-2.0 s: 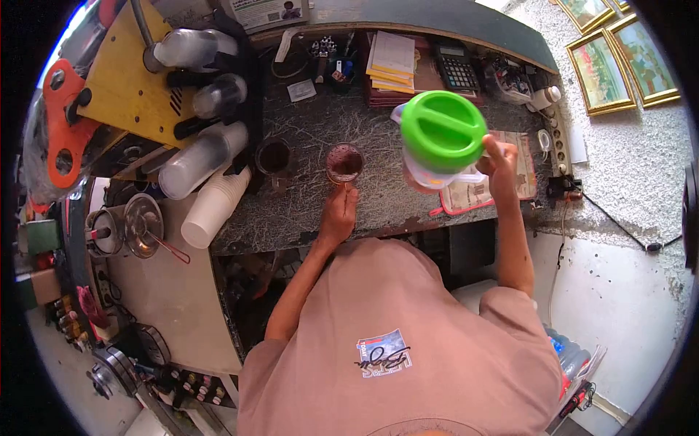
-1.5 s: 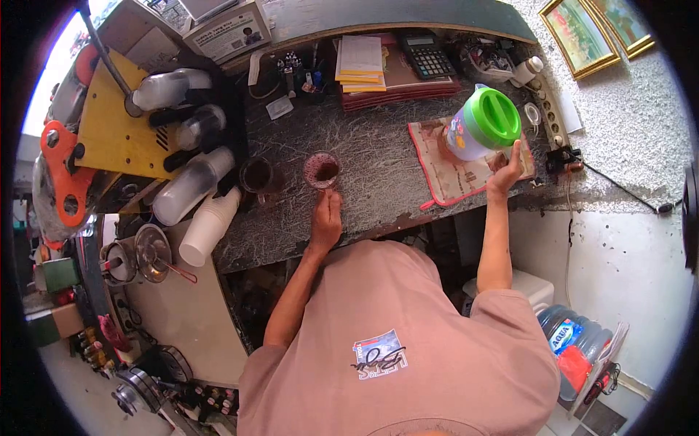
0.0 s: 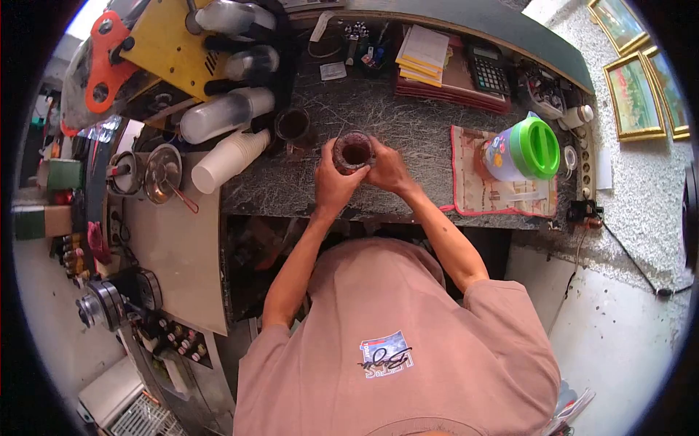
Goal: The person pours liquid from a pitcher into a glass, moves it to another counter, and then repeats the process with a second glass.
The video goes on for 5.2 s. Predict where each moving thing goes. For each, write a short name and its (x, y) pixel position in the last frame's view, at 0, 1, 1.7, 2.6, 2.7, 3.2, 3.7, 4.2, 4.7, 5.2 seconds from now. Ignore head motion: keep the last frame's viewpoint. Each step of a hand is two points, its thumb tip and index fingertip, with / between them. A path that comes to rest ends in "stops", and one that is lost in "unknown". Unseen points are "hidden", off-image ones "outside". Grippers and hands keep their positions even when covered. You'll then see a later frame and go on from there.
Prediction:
glass mug: (353, 154) (192, 263) (167, 306) (159, 314) (160, 314) (160, 315) (158, 315) (161, 313) stops
left hand: (366, 167)/(337, 138) (202, 266)/(178, 260) (172, 302)/(161, 308) (166, 317)/(155, 316) (167, 318)/(154, 315) (167, 321)/(154, 313) (166, 321)/(151, 312) (171, 318)/(169, 316) stops
right hand: (359, 170)/(362, 139) (211, 266)/(192, 241) (179, 307)/(165, 293) (173, 317)/(159, 302) (172, 317)/(159, 301) (170, 318)/(158, 304) (170, 318)/(159, 304) (170, 317)/(159, 303) (170, 316)/(156, 301) (174, 314)/(158, 296)

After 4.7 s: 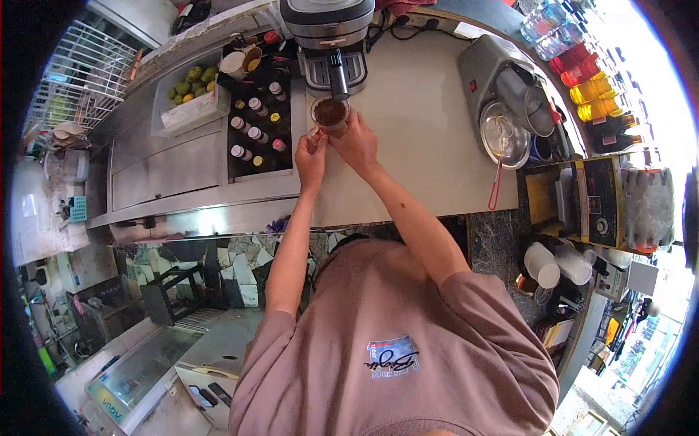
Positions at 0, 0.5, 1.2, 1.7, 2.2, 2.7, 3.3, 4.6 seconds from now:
glass mug: (524, 284) (524, 284) (524, 284) (524, 284) (524, 284) (528, 286) (495, 289) (360, 177)
left hand: (324, 135)/(320, 137) (326, 139)/(313, 126) (321, 141)/(311, 129) (407, 200)/(406, 197) (499, 295)/(506, 286) (521, 305)/(536, 281) (493, 300)/(511, 276) (349, 193)/(346, 163)
right hand: (324, 133)/(345, 108) (329, 139)/(350, 109) (337, 138)/(351, 110) (451, 227)/(454, 221) (520, 300)/(532, 303) (528, 292)/(541, 286) (494, 294)/(513, 288) (350, 192)/(370, 160)

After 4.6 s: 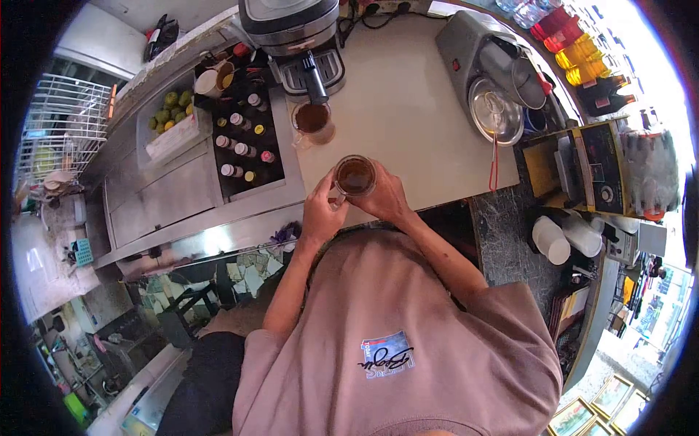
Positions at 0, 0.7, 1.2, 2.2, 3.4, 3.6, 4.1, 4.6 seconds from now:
glass mug: (354, 178) (335, 175) stops
left hand: (344, 197)/(337, 167) (323, 193)/(319, 164) (307, 184)/(301, 155) (300, 144)/(286, 125) (309, 193)/(314, 174) (296, 190)/(301, 161) (296, 139)/(293, 126) (297, 143)/(294, 132)
right hand: (345, 196)/(361, 159) (326, 193)/(343, 157) (350, 170)/(350, 141) (337, 144)/(341, 118) (344, 193)/(346, 159) (352, 170)/(351, 141) (319, 143)/(325, 110) (322, 148)/(332, 114)

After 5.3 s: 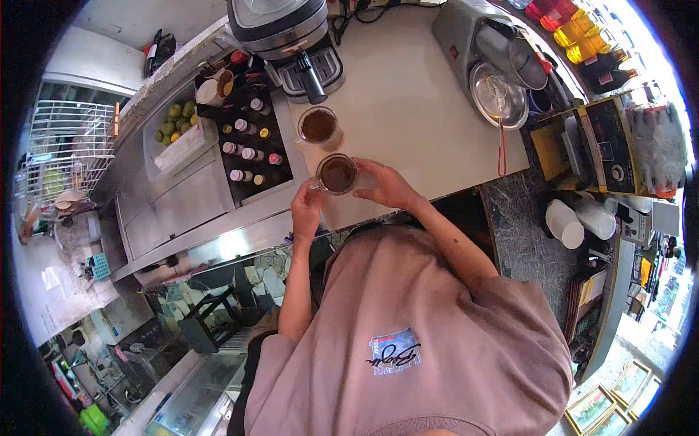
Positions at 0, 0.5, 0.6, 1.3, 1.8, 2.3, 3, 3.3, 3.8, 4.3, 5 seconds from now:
glass mug: (336, 175) (335, 173) (336, 172) (352, 179) stops
glass mug: hidden hidden hidden hidden (522, 391) (522, 391) (524, 389) (526, 394) (513, 366) (548, 322) (555, 307)
left hand: (321, 192)/(320, 181) (317, 186)/(316, 175) (318, 186)/(315, 175) (430, 213)/(425, 211) (511, 268)/(511, 263) (520, 276)/(518, 272) (536, 299)/(535, 294) (529, 321)/(529, 317) (515, 370)/(532, 360) (540, 330)/(560, 315) (546, 316)/(563, 291)
right hand: (358, 193)/(352, 162) (352, 189)/(350, 158) (353, 189)/(350, 158) (465, 215)/(465, 207) (519, 312)/(520, 308) (533, 327)/(533, 322) (525, 382)/(522, 396) (531, 386)/(524, 399) (515, 382)/(516, 371) (542, 342)/(541, 342) (550, 390)/(544, 386)

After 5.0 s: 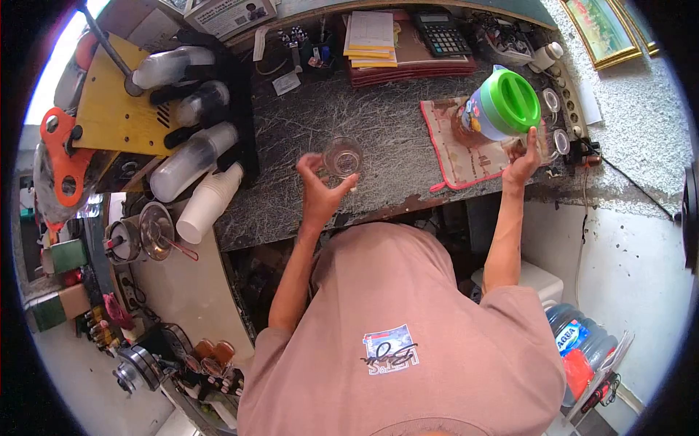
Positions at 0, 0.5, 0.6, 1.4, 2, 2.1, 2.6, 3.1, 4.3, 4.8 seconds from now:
plastic pitcher with green lid: (498, 108) (477, 115) (464, 122) (411, 140) (410, 143) (410, 143) (419, 143) (421, 140) (430, 133) (431, 132)
left hand: (355, 178)/(316, 149) (353, 184)/(359, 187) (353, 184)/(358, 190) stops
right hand: (533, 129)/(522, 141) (524, 119)/(523, 138) (512, 119)/(512, 139) (420, 138)/(437, 142) (409, 142)/(428, 138) (410, 143)/(430, 137) (416, 143)/(439, 140) (415, 141)/(440, 134) (422, 133)/(450, 126) (424, 133)/(451, 125)

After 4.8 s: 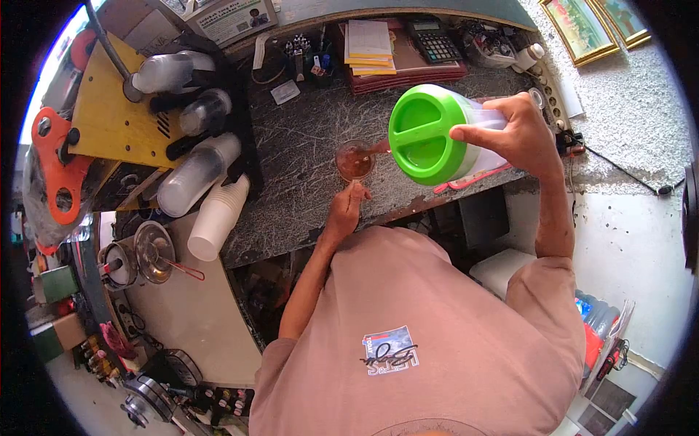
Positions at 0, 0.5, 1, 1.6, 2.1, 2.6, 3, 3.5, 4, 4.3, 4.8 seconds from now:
plastic pitcher with green lid: (444, 135) (440, 138) (427, 147) (466, 127) (488, 113) (489, 114) (489, 114) (489, 114) (489, 114) (489, 114) (476, 109)
glass mug: (354, 162) (354, 163) (355, 162) (335, 157) (280, 147) stops
glass mug: (547, 137) (547, 137) (547, 137) (547, 137) (547, 137) (547, 137) (547, 135) (522, 194) (409, 183) (372, 164) (366, 156)
left hand: (358, 185)/(365, 197) (358, 185)/(366, 196) (357, 183)/(367, 192) (338, 177)/(352, 171) (284, 163)/(298, 171) (272, 162)/(283, 172) (281, 185)/(277, 183) (380, 210)/(378, 204) (410, 190)/(377, 153) (378, 176)/(353, 142) (375, 168)/(346, 134)
right hand: (456, 136)/(472, 128) (451, 139)/(466, 131) (443, 145)/(456, 146) (519, 133)/(508, 142) (531, 132)/(520, 131) (543, 136)/(540, 142) (532, 126)/(554, 132) (530, 193)/(539, 194) (421, 170)/(418, 162) (511, 142)/(534, 144) (516, 116)/(515, 138)

